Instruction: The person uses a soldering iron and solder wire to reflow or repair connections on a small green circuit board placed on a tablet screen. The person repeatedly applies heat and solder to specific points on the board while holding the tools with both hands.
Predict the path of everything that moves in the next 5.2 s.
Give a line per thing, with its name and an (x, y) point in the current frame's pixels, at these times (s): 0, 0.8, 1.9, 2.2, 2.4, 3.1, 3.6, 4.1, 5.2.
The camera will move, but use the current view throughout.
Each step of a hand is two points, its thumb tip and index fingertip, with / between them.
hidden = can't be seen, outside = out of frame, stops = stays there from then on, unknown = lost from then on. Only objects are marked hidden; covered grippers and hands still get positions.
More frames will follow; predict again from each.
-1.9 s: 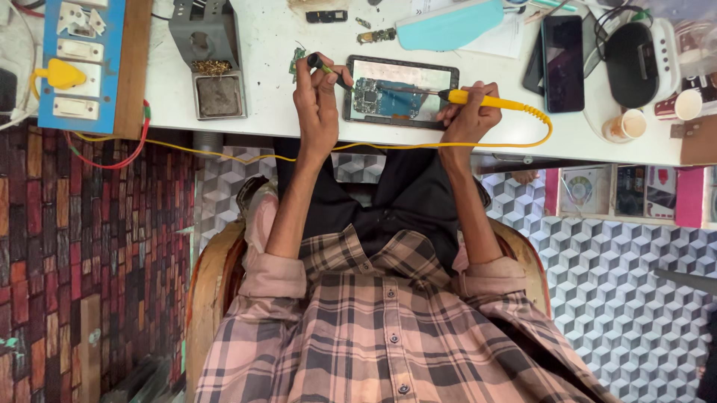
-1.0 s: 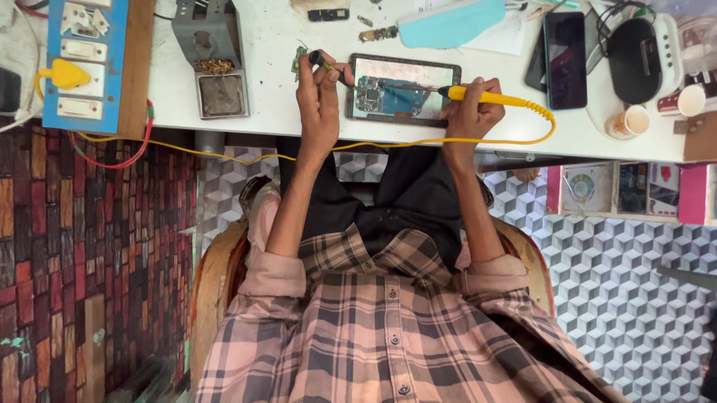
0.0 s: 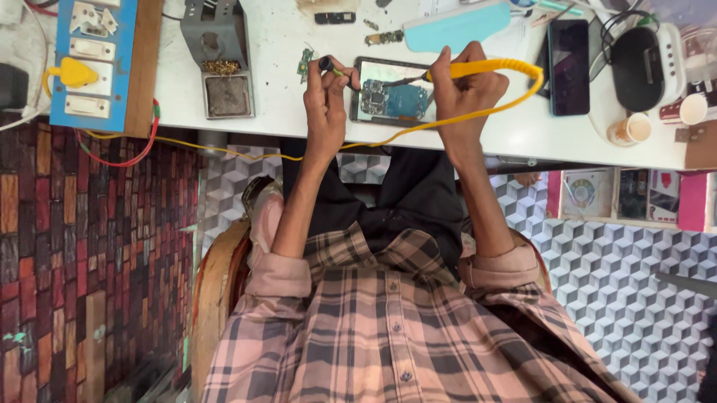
yellow soldering iron: (446, 72) (491, 90) (467, 99) (465, 100) (464, 101) (476, 100) (475, 102) (470, 103) (468, 104)
right hand: (442, 46)/(453, 77) (507, 90)/(495, 83) (481, 91)/(470, 94) (478, 92)/(468, 96) (479, 94)/(468, 97) (475, 91)/(469, 96) (497, 94)/(481, 101) (494, 90)/(478, 101) (487, 90)/(475, 101)

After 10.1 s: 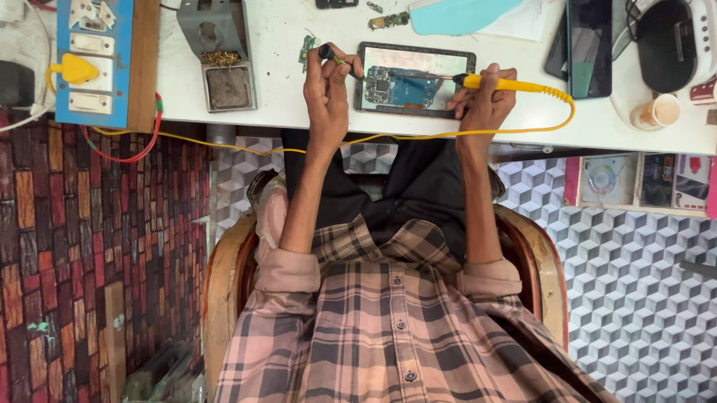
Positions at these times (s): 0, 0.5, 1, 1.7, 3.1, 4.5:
yellow soldering iron: (474, 82) (477, 84) (476, 89) (469, 72) (469, 74) (505, 125)
left hand: (344, 64)/(345, 55) (343, 63)/(342, 58) (342, 59)/(342, 54) (347, 62)/(346, 57) (345, 67)/(346, 61) (333, 64)/(330, 51)
right hand: (497, 65)/(484, 81) (502, 69)/(486, 81) (498, 73)/(485, 88) (463, 48)/(470, 75) (479, 62)/(471, 73) (529, 123)/(507, 125)

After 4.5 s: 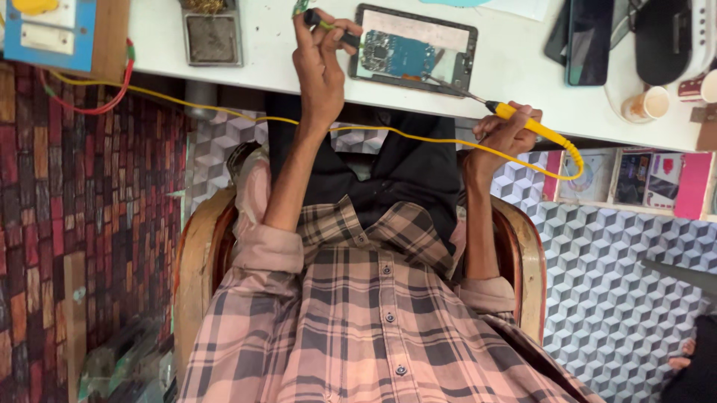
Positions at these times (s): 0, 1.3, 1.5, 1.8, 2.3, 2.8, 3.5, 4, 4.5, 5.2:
yellow soldering iron: (506, 111) (530, 88) (531, 84) (534, 82) (533, 79) (525, 75) (523, 69) (521, 68) (516, 71) (517, 75)
black and green screwdriver: (334, 30) outside (385, 27) (385, 19) (385, 6) (349, 64) (327, 31) (309, 2) (329, 10) outside
blue phone circuit board: (398, 55) (402, 52) (407, 56) (408, 50) (407, 26) (386, 53) (384, 44) stops
left hand: (331, 26)/(329, 11) (373, 4)/(377, 0) (398, 40)/(383, 24) (399, 56)/(385, 48) (401, 26)/(382, 21) (380, 54)/(358, 67) (386, 56)/(375, 46) outside outside outside
right hand: (531, 110)/(508, 111) (557, 95)/(533, 82) (554, 91)/(533, 78) (557, 89)/(532, 78) (557, 83)/(534, 69) (550, 76)/(529, 65) (549, 73)/(521, 63) (548, 70)/(519, 59) (546, 72)/(518, 67) (544, 76)/(517, 70)

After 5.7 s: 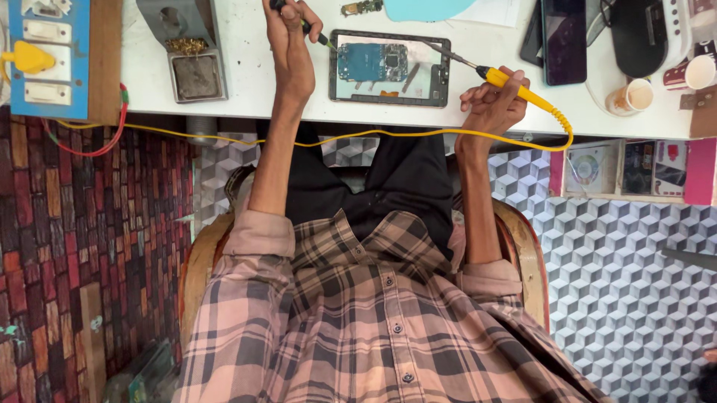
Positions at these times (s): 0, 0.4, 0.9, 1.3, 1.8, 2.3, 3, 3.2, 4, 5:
yellow soldering iron: (497, 77) (504, 73) (506, 74) (499, 72) (494, 73) (491, 78) (492, 86) (493, 83) (492, 84) (481, 88)
left hand: (286, 19)/(304, 8) (288, 15)/(300, 7) (285, 29)/(298, 16) (275, 17)/outside (286, 22)/(297, 16) (288, 17)/(301, 15) (295, 16)/(303, 15) (296, 18)/(302, 15) (288, 11)/(304, 10) (297, 13)/(311, 17)
right hand: (525, 77)/(499, 73) (535, 73)/(503, 69) (540, 68)/(509, 73) (532, 68)/(501, 69) (524, 73)/(497, 71) (520, 69)/(495, 77) (522, 74)/(495, 84) (524, 71)/(497, 79) (522, 71)/(494, 81) (508, 73)/(487, 85)

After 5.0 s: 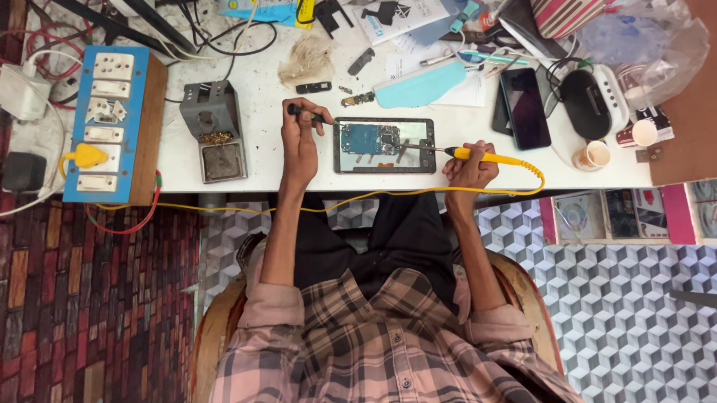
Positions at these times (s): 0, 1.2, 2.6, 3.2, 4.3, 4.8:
yellow soldering iron: (463, 153) (477, 148) (494, 139) (482, 144) (482, 147) (472, 148)
right hand: (483, 141)/(467, 151) (500, 141)/(474, 145) (514, 134)/(494, 140) (504, 134)/(484, 141) (503, 135)/(487, 146) (490, 141)/(477, 148)

